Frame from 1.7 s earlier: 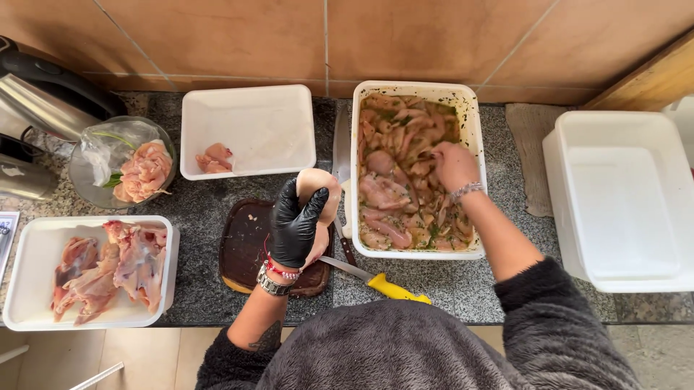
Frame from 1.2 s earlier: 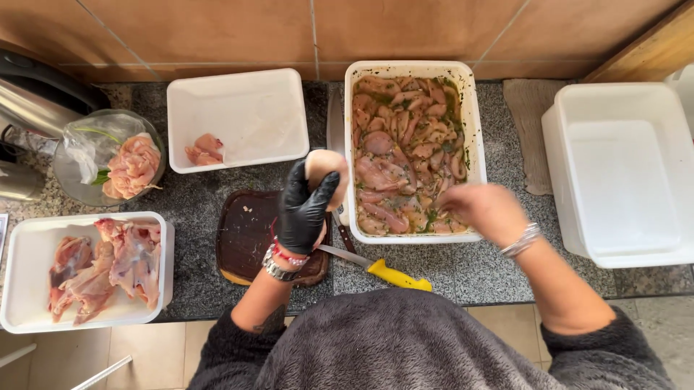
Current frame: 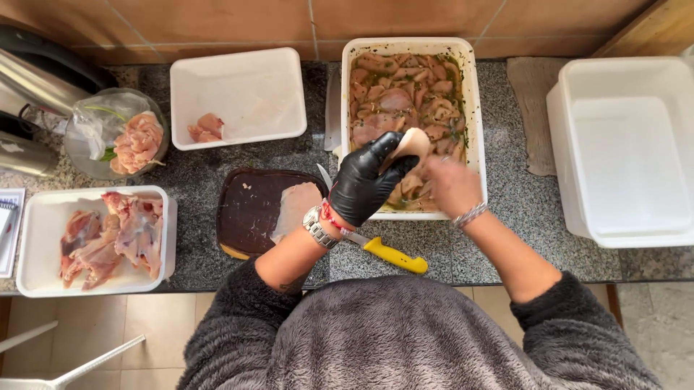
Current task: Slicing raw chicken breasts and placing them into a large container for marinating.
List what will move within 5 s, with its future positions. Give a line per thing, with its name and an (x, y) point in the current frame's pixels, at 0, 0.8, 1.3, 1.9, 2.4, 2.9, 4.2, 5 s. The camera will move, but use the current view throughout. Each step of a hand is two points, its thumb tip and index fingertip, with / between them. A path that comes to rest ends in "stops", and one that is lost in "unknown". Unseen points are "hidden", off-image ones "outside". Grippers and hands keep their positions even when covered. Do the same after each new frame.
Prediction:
yellow-handled knife: (372, 246) (372, 246) (372, 246) (372, 246) (364, 230) (349, 232) (313, 226) (311, 218)
metal fork: hidden (411, 176) (415, 172) (421, 167) (436, 190) stops
raw chicken breast: (296, 209) (300, 212) (302, 213) (268, 214) (262, 207) (244, 219) (255, 204) (252, 189)
thin raw chicken slice: (410, 148) (368, 167) stops
left hand: (412, 161)/(405, 138) (349, 176)/(338, 163) (308, 200)/(293, 184) (277, 208)/(275, 189) (283, 199)/(281, 187) (272, 205)/(276, 179) (284, 226)/(272, 184) (291, 220)/(282, 181)
right hand: (432, 171)/(429, 171) (435, 177)/(431, 179) (403, 174)/(399, 170) (413, 185)/(415, 185) (359, 255)/(375, 237) (340, 259)/(352, 241) (301, 245)/(302, 230) (302, 226)/(301, 214)

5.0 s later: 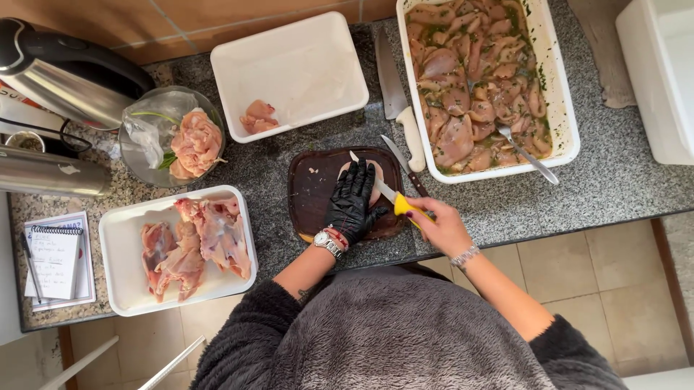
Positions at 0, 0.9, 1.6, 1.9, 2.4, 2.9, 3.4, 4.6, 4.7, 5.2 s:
yellow-handled knife: (398, 202) (386, 227) (382, 249) (397, 276) (437, 238) (393, 229) (417, 236) (432, 219) (428, 223) (438, 224)
raw chicken breast: (362, 182) (355, 188) (353, 195) (356, 204) (360, 197) (369, 214) hidden (375, 184) (376, 192) (365, 203)
thin raw chicken slice: hidden hidden hidden hidden hidden (318, 195) (449, 150) (481, 130) stops
left hand: (386, 207)/(371, 168) (386, 205)/(374, 168) (388, 202)/(375, 166) (363, 174)/(370, 159) (356, 178)/(349, 171) (310, 180)/(308, 170) (455, 150)/(446, 122) (380, 196)/(382, 170) (382, 191)/(388, 168) (380, 199)/(376, 180)
right hand: (411, 212)/(406, 200) (397, 237)/(393, 225) (389, 268)/(388, 255) (408, 296)/(403, 282) (447, 271)/(449, 252) (406, 258)/(402, 239) (443, 265)/(436, 247) (453, 241)/(452, 222) (447, 244)/(446, 224) (456, 248)/(455, 229)

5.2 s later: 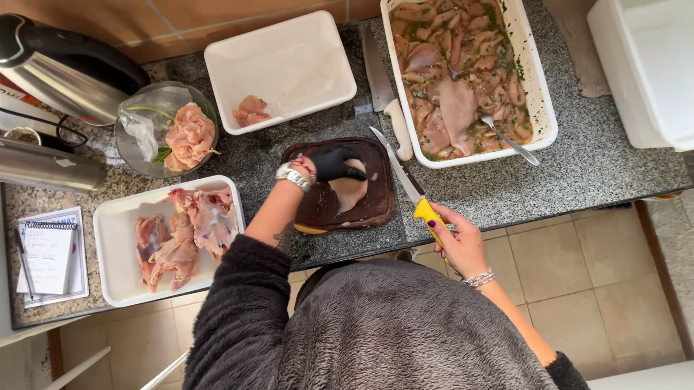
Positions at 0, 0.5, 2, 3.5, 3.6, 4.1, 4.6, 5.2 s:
yellow-handled knife: (421, 207) (419, 207) (372, 184) (408, 262) (418, 245) (401, 226) (371, 228) (425, 242)
raw chicken breast: (349, 187) (348, 188) (347, 173) (350, 179) (349, 171) (356, 187) stops
thin raw chicken slice: hidden hidden hidden hidden hidden (330, 179) (324, 179) (378, 110)
left hand: (363, 181)/(359, 164) (366, 153)/(369, 133) (378, 198)/(357, 161) (358, 163)/(349, 153) (361, 170)/(346, 159) (325, 165)/(321, 160) (317, 156)/(304, 153) (387, 100)/(381, 86)
right hand: (434, 221)/(434, 204) (434, 222)/(432, 205) (383, 199)/(380, 183) (425, 271)/(421, 256) (434, 259)/(433, 243) (416, 240)/(412, 224) (386, 239)/(379, 223) (443, 256)/(437, 236)

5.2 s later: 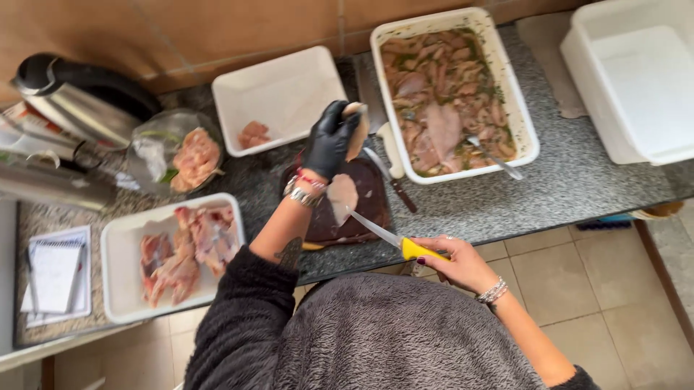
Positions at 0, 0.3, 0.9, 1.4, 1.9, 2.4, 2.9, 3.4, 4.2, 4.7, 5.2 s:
yellow-handled knife: (404, 246) (420, 234) (424, 228) (438, 221) (413, 227) (370, 235) (353, 229) (348, 233) (355, 253) (357, 263) (381, 282)
thin raw chicken slice: (357, 128) (432, 92) (422, 83) stops
left hand: (359, 116)/(354, 104) (434, 84)/(436, 69) (365, 122)/(357, 116) (353, 200)/(349, 190) (331, 227)/(322, 217) (345, 216)/(326, 188) (349, 212)/(331, 184) (350, 213)/(330, 183) (340, 205)/(330, 182) (347, 215)/(337, 185) (344, 206)/(350, 205)
right hand: (422, 258)/(415, 240) (436, 252)/(431, 231) (444, 243)/(435, 222) (460, 233)/(452, 218) (428, 238)/(424, 222) (382, 254)/(381, 237) (361, 244)/(362, 228) (355, 246)/(355, 231) (367, 266)/(366, 251) (368, 278)/(366, 260) (395, 294)/(394, 278)

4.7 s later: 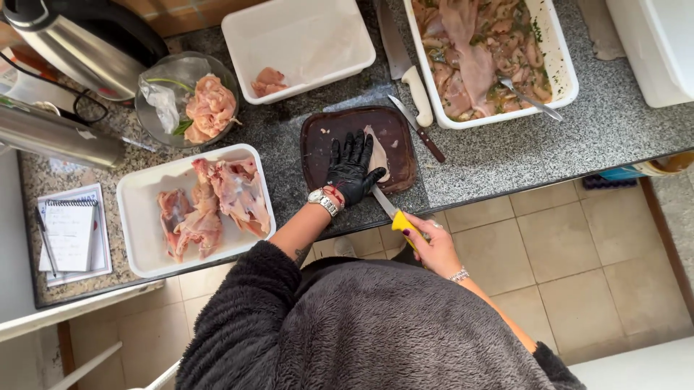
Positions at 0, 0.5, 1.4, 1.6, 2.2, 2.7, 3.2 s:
yellow-handled knife: (397, 218) (425, 236) (398, 199) (393, 195) (395, 202) (404, 208) (412, 181)
left hand: (382, 170)/(371, 138) (374, 162)/(381, 160) (361, 149)/(352, 149) (363, 149)/(354, 149) (357, 151)/(349, 147) (356, 152)/(350, 150) (352, 149)/(344, 150)
right hand: (408, 232)/(406, 215) (440, 247)/(438, 232) (408, 217)/(407, 198) (402, 212)/(400, 193) (406, 217)/(400, 199) (424, 221)/(412, 205) (426, 199)/(418, 182)

